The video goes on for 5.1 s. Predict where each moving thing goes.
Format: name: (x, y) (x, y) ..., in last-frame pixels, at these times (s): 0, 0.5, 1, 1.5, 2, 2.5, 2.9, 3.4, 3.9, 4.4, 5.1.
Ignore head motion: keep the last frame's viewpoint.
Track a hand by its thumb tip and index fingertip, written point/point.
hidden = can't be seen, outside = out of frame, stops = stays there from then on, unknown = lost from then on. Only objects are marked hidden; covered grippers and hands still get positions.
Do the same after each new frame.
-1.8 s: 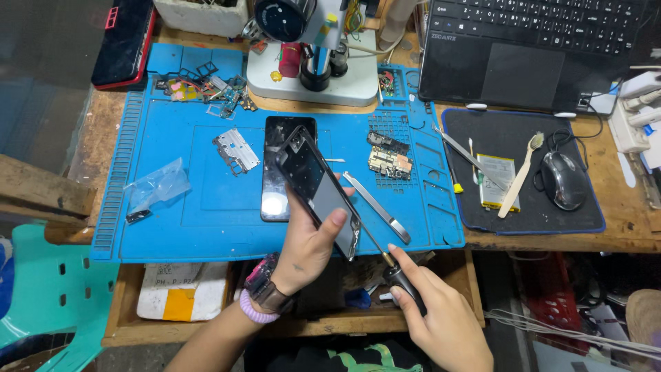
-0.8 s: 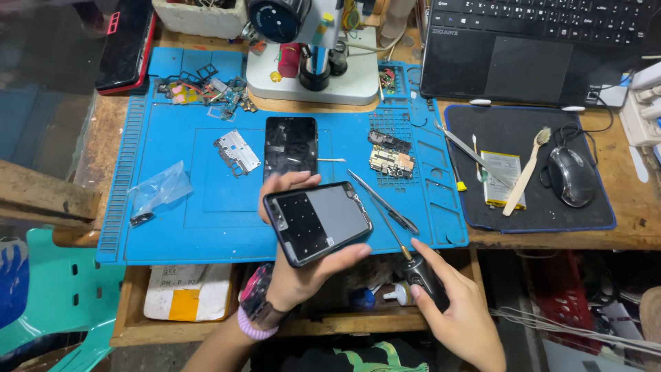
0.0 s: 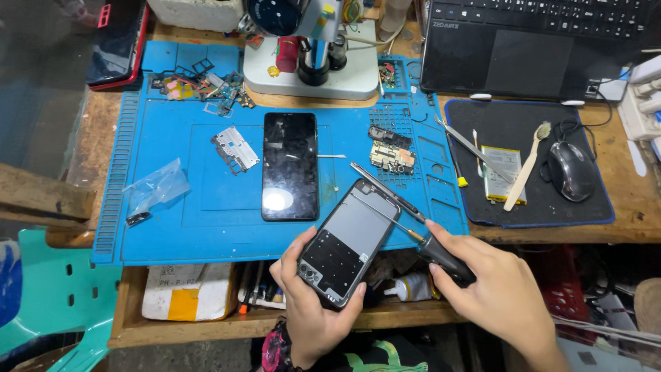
black rotary tool with thin metal rod: (432, 249) (428, 252) (418, 259) (423, 248) (425, 242) (429, 237) (424, 240) (420, 240) (417, 242) stops
right hand: (431, 267)/(430, 216) (429, 269)/(420, 218) (423, 280)/(409, 231) (426, 271)/(416, 219) (426, 262)/(421, 210) (431, 263)/(430, 205) (428, 263)/(421, 206) (425, 263)/(414, 208) (425, 265)/(410, 214) (425, 267)/(412, 219) (419, 266)/(410, 220)

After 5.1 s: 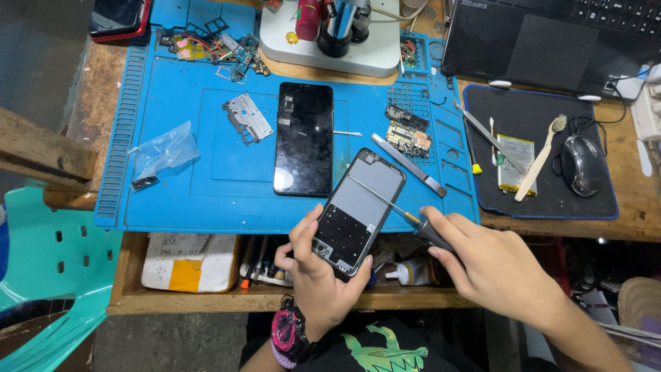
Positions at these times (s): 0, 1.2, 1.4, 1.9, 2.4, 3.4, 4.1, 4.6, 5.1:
black rotary tool with thin metal rod: (427, 229) (424, 238) (422, 240) (418, 247) (414, 255) (418, 245) (418, 241) (418, 242) (435, 225)
right hand: (431, 252)/(425, 205) (432, 261)/(420, 213) (431, 263)/(419, 213) (428, 271)/(413, 221) (425, 277)/(408, 227) (427, 269)/(412, 219) (426, 264)/(413, 216) (425, 261)/(411, 215) (441, 246)/(431, 200)

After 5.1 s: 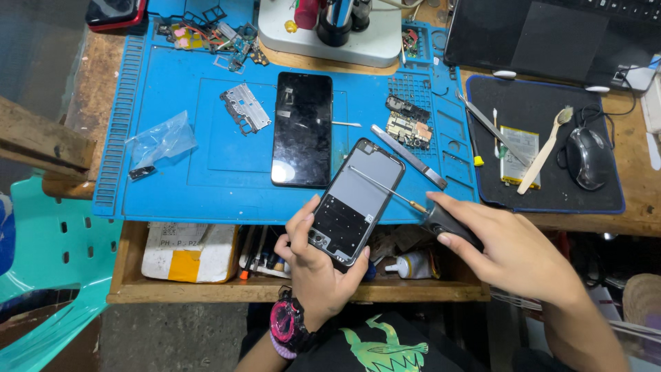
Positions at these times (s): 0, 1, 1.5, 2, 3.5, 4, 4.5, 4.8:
black rotary tool with thin metal rod: (435, 218) (427, 218) (424, 220) (424, 220) (420, 228) (419, 233) (414, 244) (417, 239)
right hand: (441, 239)/(432, 193) (433, 239)/(419, 190) (431, 241)/(418, 196) (428, 241)/(418, 195) (430, 249)/(413, 205) (430, 256)/(409, 210) (427, 267)/(407, 216) (425, 262)/(407, 212)

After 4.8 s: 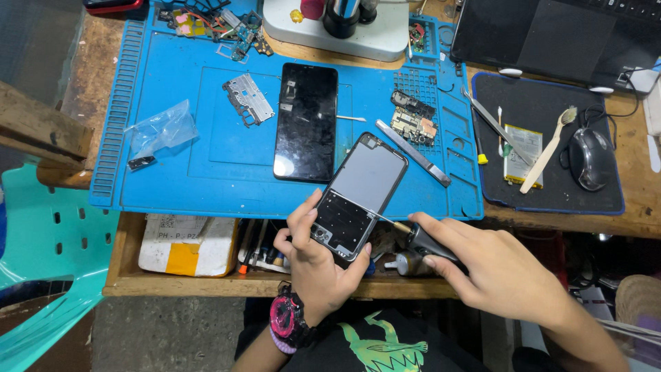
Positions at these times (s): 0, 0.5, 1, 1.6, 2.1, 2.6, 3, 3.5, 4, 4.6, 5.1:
black rotary tool with thin metal rod: (418, 238) (415, 241) (417, 236) (420, 230) (435, 216) (432, 215) (427, 218) (425, 218) (423, 221) (421, 224) (419, 228)
right hand: (426, 261)/(409, 209) (423, 263)/(406, 213) (430, 260)/(409, 211) (428, 252)/(413, 204) (440, 240)/(432, 194) (438, 238)/(427, 189) (435, 238)/(422, 191) (434, 239)/(421, 191) (431, 241)/(419, 195) (432, 245)/(416, 199) (431, 249)/(415, 202)

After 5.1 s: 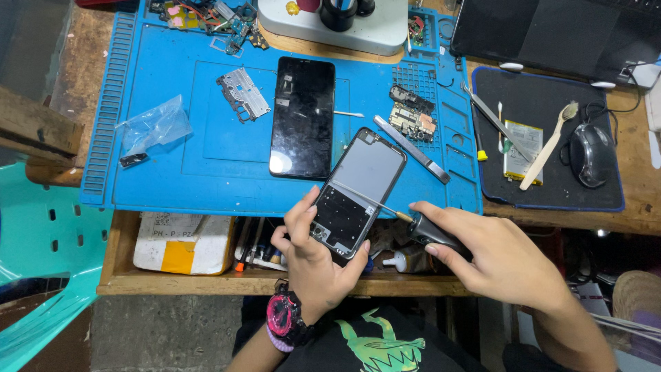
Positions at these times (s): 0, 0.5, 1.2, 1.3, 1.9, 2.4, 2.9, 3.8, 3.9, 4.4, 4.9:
black rotary tool with thin metal rod: (419, 227) (419, 229) (420, 228) (420, 224) (422, 226) (420, 233) (417, 235) (413, 243) stops
right hand: (432, 248)/(416, 201) (433, 250)/(413, 201) (431, 249)/(414, 202) (430, 249)/(412, 202) (433, 248)/(414, 201) (432, 256)/(412, 209) (431, 259)/(406, 209) (427, 266)/(402, 215) stops

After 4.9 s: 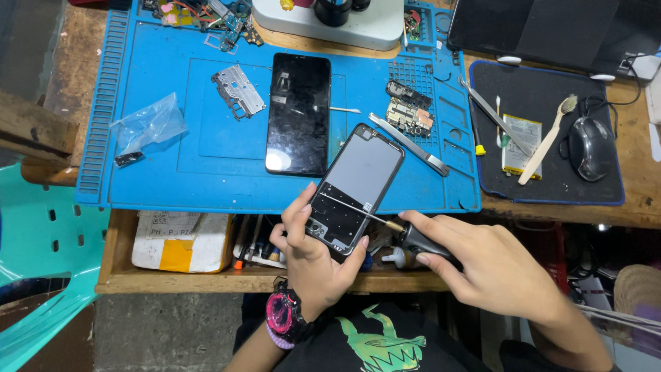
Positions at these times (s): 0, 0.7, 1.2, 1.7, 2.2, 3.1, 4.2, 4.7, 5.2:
black and grey phone frame: (354, 189) (354, 190) (355, 191) (357, 191) (361, 199) (361, 199) (423, 119) (406, 134) (378, 163)
black rotary tool with thin metal rod: (411, 237) (408, 239) (409, 240) (408, 245) (417, 242) (414, 230) (454, 214) (441, 201) (428, 237)
left hand: (360, 241)/(312, 206) (361, 242)/(311, 207) (361, 242)/(314, 208) (364, 243)/(316, 207) (325, 116)/(359, 85) (409, 74)/(402, 62) (342, 163)/(371, 120) (388, 223)/(385, 176) (359, 242)/(371, 216)
right hand: (422, 261)/(401, 211) (422, 262)/(402, 213) (418, 263)/(403, 212) (420, 270)/(400, 217) (427, 266)/(414, 217) (421, 255)/(414, 206) (456, 243)/(469, 192) (445, 230)/(454, 176) (435, 269)/(439, 217)

